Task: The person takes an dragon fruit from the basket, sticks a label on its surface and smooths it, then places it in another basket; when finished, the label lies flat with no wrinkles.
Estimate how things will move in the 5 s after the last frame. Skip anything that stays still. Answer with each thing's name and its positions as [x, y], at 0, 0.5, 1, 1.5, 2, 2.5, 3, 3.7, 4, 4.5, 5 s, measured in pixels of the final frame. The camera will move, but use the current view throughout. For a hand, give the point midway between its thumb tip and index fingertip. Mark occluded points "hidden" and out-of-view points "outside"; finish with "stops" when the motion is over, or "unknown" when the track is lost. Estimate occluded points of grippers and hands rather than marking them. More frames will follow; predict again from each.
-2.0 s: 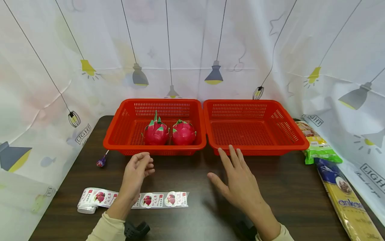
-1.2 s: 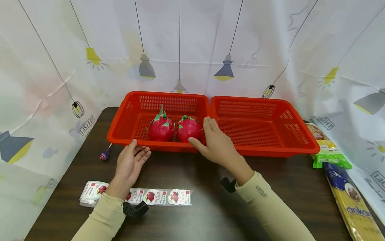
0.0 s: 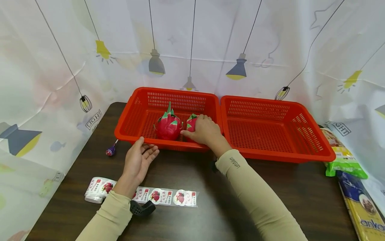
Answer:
pink dragon fruit with short green tips: [194, 127] [194, 126] [194, 126] [195, 124] [206, 120] [230, 148] [237, 205] [234, 194] [231, 188] [228, 183] [226, 183]
left hand: [153, 137] [153, 137] [153, 138] [153, 138] [153, 137] [153, 138] [154, 137] [154, 138] [154, 138] [154, 138] [156, 145]
right hand: [198, 126] [197, 128] [197, 127] [198, 120] [212, 113] [234, 141] [238, 192] [236, 185] [232, 180] [228, 176] [226, 177]

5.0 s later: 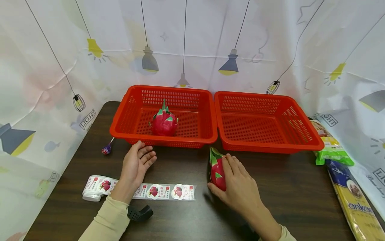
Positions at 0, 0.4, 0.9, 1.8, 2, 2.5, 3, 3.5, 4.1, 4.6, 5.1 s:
roll strip of fruit labels: [138, 191] [138, 191] [128, 188] [126, 183] [125, 183] [125, 180] [124, 181] [122, 182] [134, 199] [118, 192] [127, 192]
white dragon fruit label sticker: [182, 192] [182, 192] [182, 192] [186, 189] [186, 191] [184, 195] [182, 198] [183, 197] [190, 199] [196, 201] [203, 200]
white dragon fruit label sticker: [158, 191] [158, 191] [164, 192] hidden hidden [162, 193] [165, 199] [165, 198] [159, 197] [160, 195] [158, 193]
left hand: [152, 141] [175, 176] [174, 193] [182, 188] [180, 189] [180, 188] [181, 190] [180, 190] [178, 188] [172, 184] [198, 187]
right hand: [221, 170] [218, 171] [200, 185] [193, 181] [191, 182] [190, 189] [188, 193] [189, 193] [197, 197] [203, 199] [211, 192]

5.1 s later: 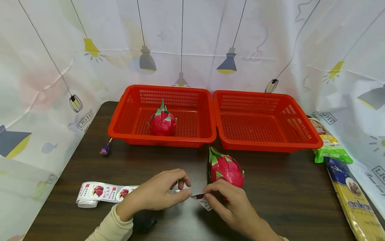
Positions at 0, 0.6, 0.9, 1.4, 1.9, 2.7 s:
white dragon fruit label sticker: [203, 200] [206, 190] [213, 181] [232, 171] [232, 167] [230, 169]
left hand: [197, 188] [209, 183] [218, 173] [236, 160] [235, 158] [232, 155]
right hand: [210, 192] [215, 193] [223, 191] [243, 180] [243, 175] [240, 174]

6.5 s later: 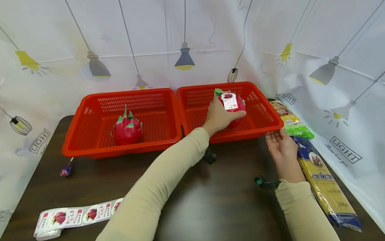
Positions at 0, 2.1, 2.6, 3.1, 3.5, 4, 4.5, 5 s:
pink dragon fruit with short green tips: [232, 108] [240, 117] stops
pink dragon fruit with long green tip: [126, 130] [126, 130] [126, 130] [126, 130] [126, 130] [124, 128] [126, 126] [126, 110]
white dragon fruit label sticker: [229, 101] [250, 112] stops
left hand: [237, 104] [191, 133] [99, 151] [99, 147] stops

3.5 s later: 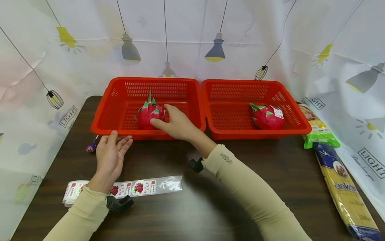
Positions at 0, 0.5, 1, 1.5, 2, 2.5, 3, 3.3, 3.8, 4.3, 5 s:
pink dragon fruit with long green tip: [150, 115] [149, 115] [150, 114] [155, 98] [194, 137] [212, 182] [208, 171] [208, 169] stops
roll strip of fruit labels: [120, 189] [120, 189] [120, 189] [120, 189] [120, 189] [120, 189] [120, 189] [120, 189] [120, 189] [127, 188] [102, 183]
left hand: [126, 130] [126, 130] [127, 130] [126, 131] [125, 131] [126, 131] [126, 130] [127, 131] [150, 162] [140, 189] [142, 184]
right hand: [166, 114] [151, 114] [156, 116] [163, 103] [199, 139] [218, 181] [215, 168] [214, 166] [216, 164] [211, 167] [168, 179]

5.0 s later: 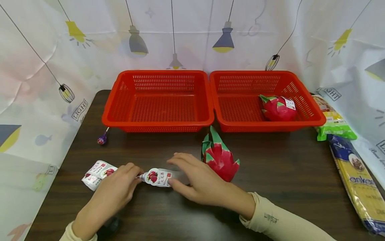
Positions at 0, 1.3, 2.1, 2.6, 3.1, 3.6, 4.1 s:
roll strip of fruit labels: [112, 173] [130, 190] [129, 192] [133, 189] [139, 185] [131, 181] [131, 181]
white dragon fruit label sticker: [158, 177] [158, 191] [155, 190] [156, 183] [171, 186] [202, 185] [221, 173]
left hand: [151, 176] [159, 180] [158, 182] [157, 177] [157, 174] [200, 178] [223, 164]
right hand: [176, 171] [163, 182] [164, 185] [165, 181] [177, 178] [211, 175] [230, 175]

